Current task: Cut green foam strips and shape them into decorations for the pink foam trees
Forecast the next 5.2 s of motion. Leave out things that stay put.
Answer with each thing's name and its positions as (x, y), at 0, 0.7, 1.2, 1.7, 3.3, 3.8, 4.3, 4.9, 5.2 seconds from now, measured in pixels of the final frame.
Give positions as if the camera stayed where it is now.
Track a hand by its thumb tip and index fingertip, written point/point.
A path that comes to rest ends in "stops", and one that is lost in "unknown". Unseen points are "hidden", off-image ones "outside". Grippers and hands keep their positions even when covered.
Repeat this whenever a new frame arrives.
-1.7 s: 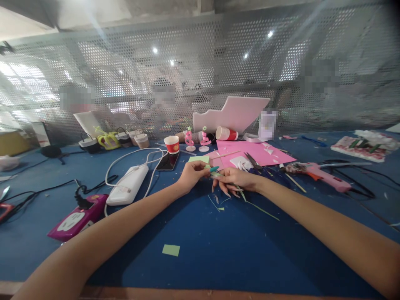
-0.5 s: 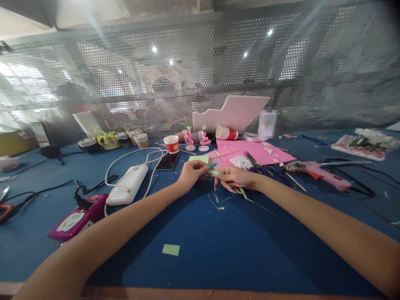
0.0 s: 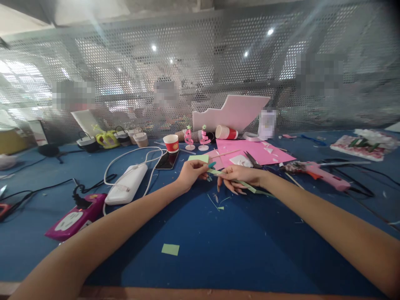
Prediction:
long light green foam strip: (244, 185) (241, 184) (243, 187) (244, 188) (236, 176) (238, 177) (225, 171) (209, 164) (209, 165)
left hand: (213, 166)/(209, 167) (215, 169)/(211, 170) (214, 168)/(211, 170) (216, 176)/(213, 170) (209, 165)/(209, 158) (211, 166)/(211, 160) unknown

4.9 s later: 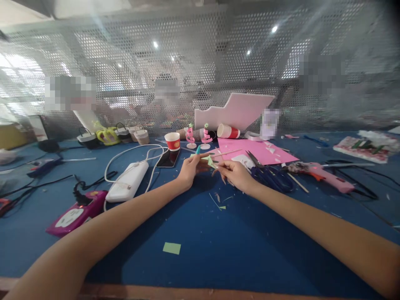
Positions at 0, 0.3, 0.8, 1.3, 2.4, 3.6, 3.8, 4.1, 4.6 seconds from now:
long light green foam strip: (211, 163) (211, 163) (213, 163) (214, 167) (213, 165) (231, 164) stops
left hand: (204, 154)/(210, 156) (215, 170)/(214, 154) (216, 173)/(215, 155) (218, 173)/(216, 158) (215, 169)/(213, 157) (218, 168)/(214, 162) (216, 165)/(214, 161) (212, 160)/(215, 162) (219, 169)/(214, 162)
right hand: (213, 166)/(215, 173) (214, 169)/(212, 168) (218, 170)/(214, 166) (219, 172)/(218, 172) (223, 157)/(219, 167) (217, 165)/(221, 177) (218, 163)/(220, 175) (219, 160)/(221, 175) (217, 164)/(221, 177)

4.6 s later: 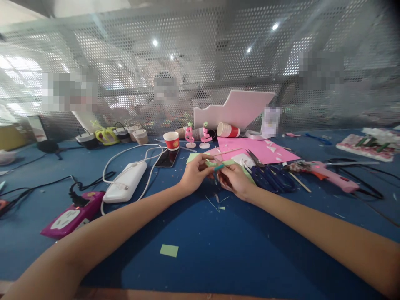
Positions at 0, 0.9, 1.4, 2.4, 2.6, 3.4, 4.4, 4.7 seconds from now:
left hand: (218, 168)/(213, 161) (216, 163)/(209, 166) (214, 161)/(208, 166) (217, 166)/(212, 166) (218, 167)/(213, 169) (218, 164)/(210, 169) (221, 171)/(212, 167) (220, 169)/(213, 169)

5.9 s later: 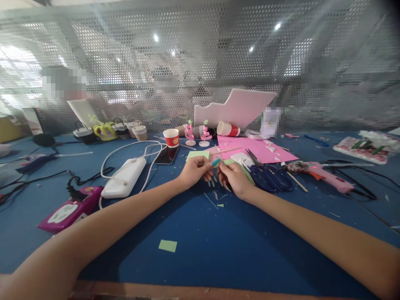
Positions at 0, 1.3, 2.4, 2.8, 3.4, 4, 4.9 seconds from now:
long light green foam strip: (230, 162) (232, 160) (241, 155) (231, 196) (216, 201) (213, 193) (205, 190)
left hand: (217, 163)/(210, 167) (214, 158)/(214, 171) (218, 162)/(214, 173) (220, 167)/(215, 177) (218, 165)/(217, 169) (216, 161)/(213, 165) (213, 158)/(210, 168)
right hand: (217, 161)/(219, 175) (220, 158)/(220, 171) (227, 158)/(226, 162) (215, 167)/(219, 174) (216, 166)/(224, 173) (224, 158)/(221, 170) (216, 169)/(222, 171)

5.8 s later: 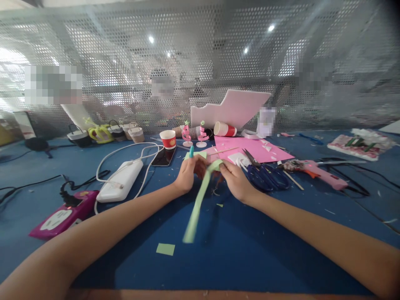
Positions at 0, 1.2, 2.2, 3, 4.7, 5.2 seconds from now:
long light green foam strip: (202, 190) (229, 157) (230, 157) (228, 156) (210, 155) (207, 153)
left hand: (196, 154)/(207, 168) (212, 161)/(210, 172) (213, 162)/(205, 170) (214, 162)/(207, 170) (208, 159)/(203, 165) (207, 159)/(202, 165)
right hand: (218, 163)/(212, 169) (217, 161)/(219, 169) (216, 161)/(218, 173) (216, 161)/(221, 172) unknown

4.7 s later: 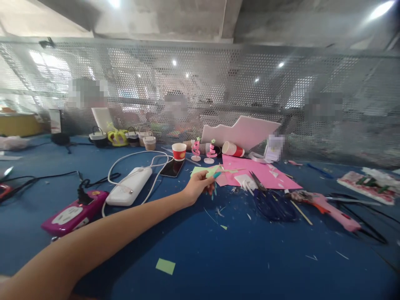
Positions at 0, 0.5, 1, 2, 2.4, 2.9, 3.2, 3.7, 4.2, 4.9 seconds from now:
long light green foam strip: (220, 172) (217, 171) (218, 173) (241, 184) (238, 186) (239, 187) (239, 187) (241, 188) stops
left hand: (217, 177)/(212, 182) (217, 176)/(211, 181) (221, 183)/(215, 187) (223, 181)/(217, 191) (222, 181)/(215, 192) (224, 183)/(218, 192) (226, 184)/(219, 193) (223, 180)/(218, 190) (229, 186)/(221, 196) (228, 185)/(220, 194)

